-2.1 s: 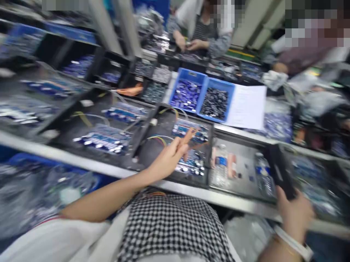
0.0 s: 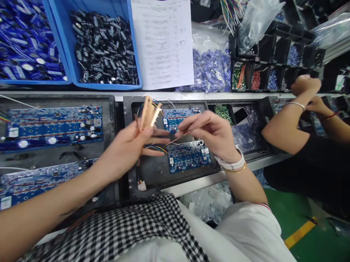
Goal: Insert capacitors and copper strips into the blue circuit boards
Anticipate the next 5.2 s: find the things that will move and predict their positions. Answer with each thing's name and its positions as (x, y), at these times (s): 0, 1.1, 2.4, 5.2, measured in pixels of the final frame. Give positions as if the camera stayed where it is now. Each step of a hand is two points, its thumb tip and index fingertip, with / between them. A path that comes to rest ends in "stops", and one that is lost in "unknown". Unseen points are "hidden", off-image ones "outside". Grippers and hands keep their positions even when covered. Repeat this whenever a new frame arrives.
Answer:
bunch of copper strips: (149, 116) (176, 139) (157, 152) hidden
left hand: (159, 129)/(161, 127) (173, 152)/(170, 150) (168, 155)/(166, 159) outside
right hand: (187, 134)/(184, 134) (195, 156)/(182, 159) (200, 166)/(192, 164) (25, 182)/(4, 158)

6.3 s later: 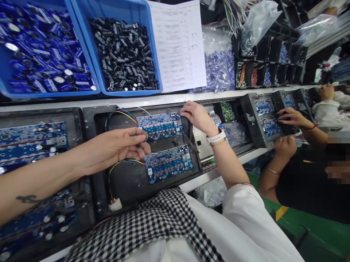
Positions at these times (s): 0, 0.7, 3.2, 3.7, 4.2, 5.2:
handful of black capacitors: hidden hidden hidden (109, 80) (134, 178) (178, 163)
right hand: (182, 112)/(180, 116) (182, 114)/(179, 118) (194, 154)/(187, 146) (169, 116)/(158, 107) (181, 139)/(175, 133) (179, 125)/(176, 126)

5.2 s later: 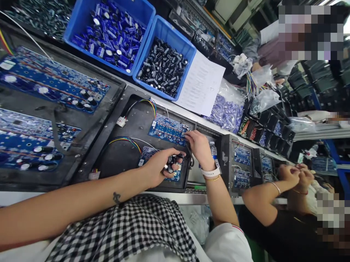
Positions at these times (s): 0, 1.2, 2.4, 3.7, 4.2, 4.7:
left hand: (181, 152)/(184, 154) (177, 150)/(175, 160) (178, 151)/(181, 153) (178, 151)/(183, 155) (176, 148)/(180, 157) (181, 153)/(181, 164)
right hand: (186, 136)/(183, 136) (180, 146)/(176, 144) (184, 142)/(182, 142) (191, 138)/(187, 138) (191, 138)/(187, 138) (186, 151)/(183, 148)

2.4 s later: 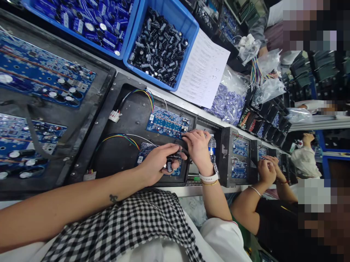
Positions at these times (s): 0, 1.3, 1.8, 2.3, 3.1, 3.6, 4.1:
handful of black capacitors: (172, 162) (173, 162) (173, 161) (176, 166) (160, 177) (159, 181) (166, 195)
left hand: (179, 148)/(182, 150) (179, 148)/(184, 152) (177, 145)/(181, 154) (182, 150)/(183, 161) (173, 164)/(177, 168) (166, 159)/(169, 172) (174, 182)/(178, 192)
right hand: (184, 137)/(182, 136) (191, 133)/(187, 132) (191, 133)/(188, 132) (187, 147)/(184, 144) (190, 138)/(190, 137) (191, 142)/(188, 139) (184, 169)/(179, 167)

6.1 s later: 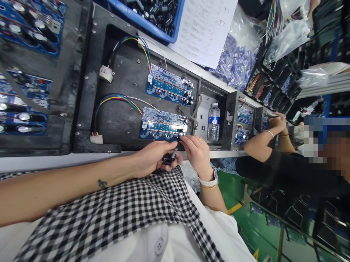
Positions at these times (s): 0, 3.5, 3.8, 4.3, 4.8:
handful of blue capacitors: hidden (118, 91) (149, 128) (141, 132) (137, 124)
left hand: (179, 144)/(181, 152) (140, 82)/(142, 96) (165, 139)/(161, 139) (153, 123)/(156, 125) (147, 111)/(154, 115)
right hand: (184, 144)/(179, 137) (189, 144)/(184, 141) (184, 142)/(163, 129) (179, 97)/(176, 95) (174, 93)/(174, 94)

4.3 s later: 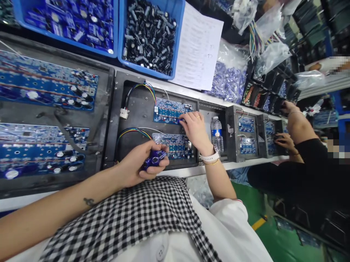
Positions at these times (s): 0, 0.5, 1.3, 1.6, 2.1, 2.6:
handful of blue capacitors: (155, 159) (151, 153) (151, 149) (150, 150) (145, 147) (143, 149)
single blue capacitor: (181, 120) (178, 120) (168, 119) (167, 118) (166, 118) hidden
left hand: (163, 150)/(166, 152) (158, 141)/(164, 143) (157, 135)/(165, 139) (156, 136)/(164, 141) (152, 133)/(151, 141) (149, 131)/(154, 138)
right hand: (182, 121)/(180, 120) (177, 118)/(178, 119) (170, 122)/(166, 120) (169, 120)/(167, 118) (168, 120)/(166, 118) (156, 129)/(151, 125)

